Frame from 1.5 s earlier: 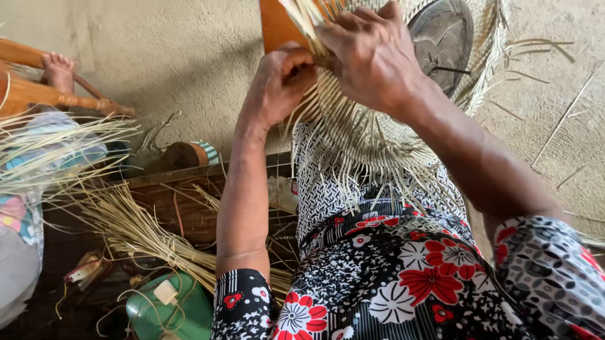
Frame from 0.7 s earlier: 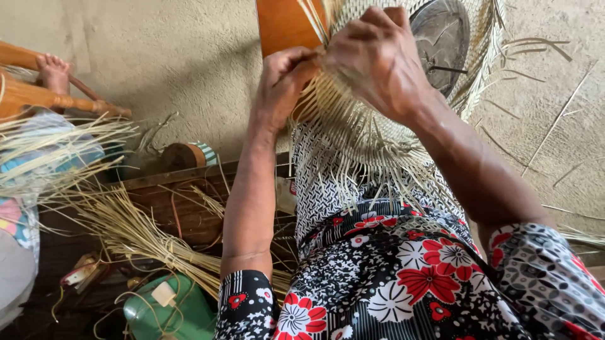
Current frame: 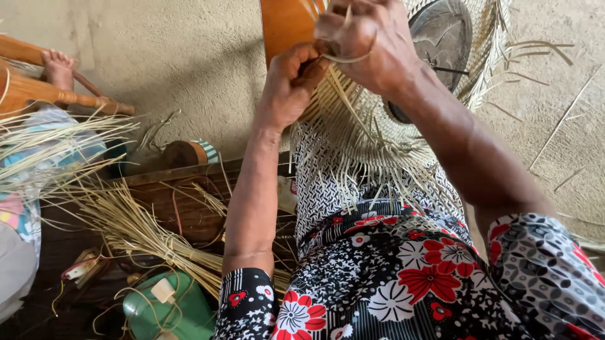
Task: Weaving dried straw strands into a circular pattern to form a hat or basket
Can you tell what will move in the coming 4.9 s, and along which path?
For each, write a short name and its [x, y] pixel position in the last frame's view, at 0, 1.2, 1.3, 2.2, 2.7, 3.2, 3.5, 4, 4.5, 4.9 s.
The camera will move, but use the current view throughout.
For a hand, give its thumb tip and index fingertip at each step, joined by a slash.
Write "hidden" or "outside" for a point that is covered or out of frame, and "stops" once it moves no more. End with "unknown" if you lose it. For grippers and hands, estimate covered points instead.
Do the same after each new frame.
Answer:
partly woven straw hat with round centre disc: [408, 62] [401, 60] [404, 61] [422, 51] [407, 47] [397, 66] [400, 67] [395, 66] [403, 60] [391, 61]
left hand: [325, 68]/[327, 67] [327, 48]/[318, 71] [334, 52]/[331, 65] [359, 117]/[364, 116] [358, 107]/[361, 105] [347, 105]/[344, 132] [355, 120]/[358, 134] [355, 118]/[352, 134] [348, 125]/[358, 115] [347, 118]/[351, 122]
right hand: [316, 33]/[321, 31] [455, 75]/[480, 68] [431, 82]/[448, 84] [465, 44]/[460, 62] [361, 94]/[345, 90] [350, 142]/[344, 148] [349, 136]/[359, 128] [364, 74]/[382, 77] [349, 97]/[357, 108] [351, 102]/[358, 108]

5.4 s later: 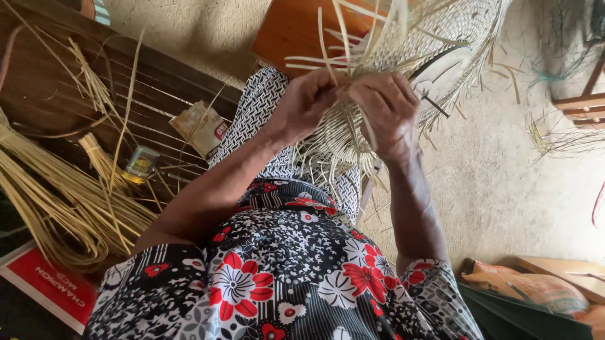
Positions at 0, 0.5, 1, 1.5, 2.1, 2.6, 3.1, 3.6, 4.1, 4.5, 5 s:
left hand: [337, 89]/[346, 95] [344, 88]/[349, 89] [342, 91]/[336, 101] [334, 100]/[339, 99] [336, 90]/[326, 103] [336, 84]/[339, 86] [343, 83]/[343, 90] [340, 74]/[340, 98] [345, 81]/[352, 68] [345, 84]/[341, 89] [342, 93]/[351, 96]
right hand: [360, 88]/[355, 92] [345, 94]/[342, 95] [348, 82]/[359, 97] [335, 105]/[353, 113] [347, 85]/[345, 80] [342, 76]/[346, 90] [352, 81]/[349, 89] [350, 87]/[349, 95] [355, 71]/[349, 65] [371, 77]/[370, 84] [329, 102]/[348, 109]

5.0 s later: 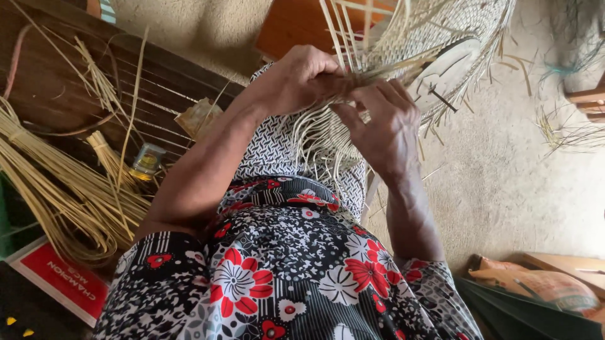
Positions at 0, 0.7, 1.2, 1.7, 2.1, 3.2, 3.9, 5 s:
left hand: [345, 89]/[354, 93] [339, 75]/[327, 92] [344, 81]/[341, 87] [353, 76]/[354, 79] [353, 80]/[352, 74] [350, 81]/[350, 89] [341, 75]/[345, 86] [355, 73]/[350, 78]
right hand: [332, 99]/[352, 105] [361, 55]/[361, 55] [350, 79]/[351, 87] [355, 75]/[361, 84] [363, 61]/[378, 79] [327, 87]/[352, 91] [357, 64]/[357, 54] [377, 50]/[369, 72]

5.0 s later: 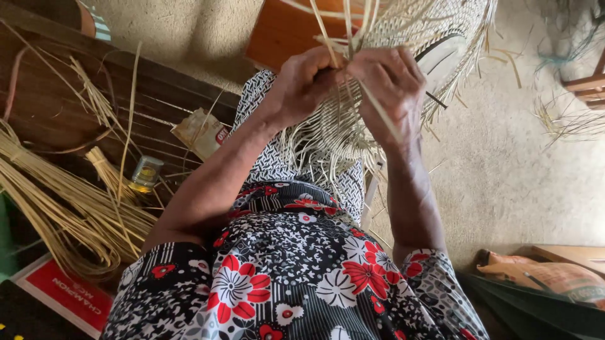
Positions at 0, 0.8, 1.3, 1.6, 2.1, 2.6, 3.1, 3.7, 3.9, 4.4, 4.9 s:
partly woven straw hat with round centre disc: [406, 64] [404, 64] [407, 65] [407, 66] [419, 61] [420, 76] [409, 65] [414, 51] [415, 57] [410, 61] [407, 59]
left hand: [344, 76]/[339, 81] [338, 67]/[331, 53] [332, 72]/[323, 86] [331, 78]/[320, 93] [331, 79]/[351, 71] [344, 75]/[342, 82] [331, 65]/[328, 69] [351, 58]/[348, 55] [348, 53]/[336, 46] [341, 69]/[330, 81] [332, 67]/[332, 79]
right hand: [363, 52]/[357, 74] [357, 62]/[358, 74] [326, 88]/[334, 83] [360, 65]/[364, 86] [357, 63]/[349, 48] [347, 58]/[346, 51] [343, 49]/[340, 50] [353, 54]/[344, 40] [355, 50]/[354, 62] [338, 79]/[356, 93] [387, 24]/[393, 53]

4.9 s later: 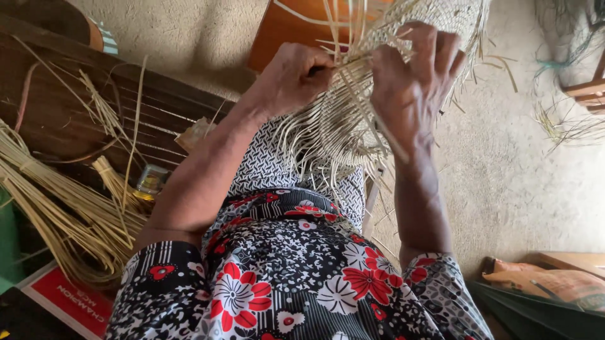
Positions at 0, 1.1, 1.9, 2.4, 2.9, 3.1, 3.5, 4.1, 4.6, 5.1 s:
left hand: [328, 78]/[328, 88] [342, 72]/[337, 80] [348, 71]/[351, 56] [349, 73]/[350, 62] [349, 68]/[344, 72] [340, 41]/[343, 71] [329, 77]/[325, 88] [332, 71]/[330, 80] [339, 72]/[336, 88] [341, 68]/[341, 72]
right hand: [379, 36]/[385, 63] [346, 65]/[346, 80] [361, 58]/[350, 51] [361, 50]/[355, 51] [372, 50]/[367, 61] [352, 59]/[352, 58] [352, 71]/[355, 87] [390, 31]/[400, 42] [341, 66]/[347, 79] [353, 55]/[358, 76]

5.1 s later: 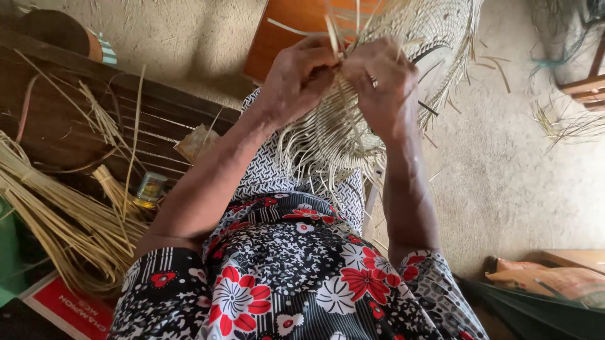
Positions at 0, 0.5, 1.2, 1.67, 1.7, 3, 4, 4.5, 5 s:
left hand: [337, 73]/[338, 77] [344, 69]/[341, 77] [350, 69]/[341, 61] [343, 70]/[330, 81] [341, 75]/[327, 83] [332, 73]/[337, 81] [337, 65]/[337, 65] [343, 72]/[343, 76] [343, 63]/[340, 61]
right hand: [349, 60]/[354, 80] [343, 52]/[344, 44] [348, 67]/[350, 71] [306, 93]/[303, 99] [302, 96]/[300, 100] [346, 54]/[344, 67] [348, 38]/[344, 45] [359, 45]/[357, 54] [367, 64]/[352, 65]

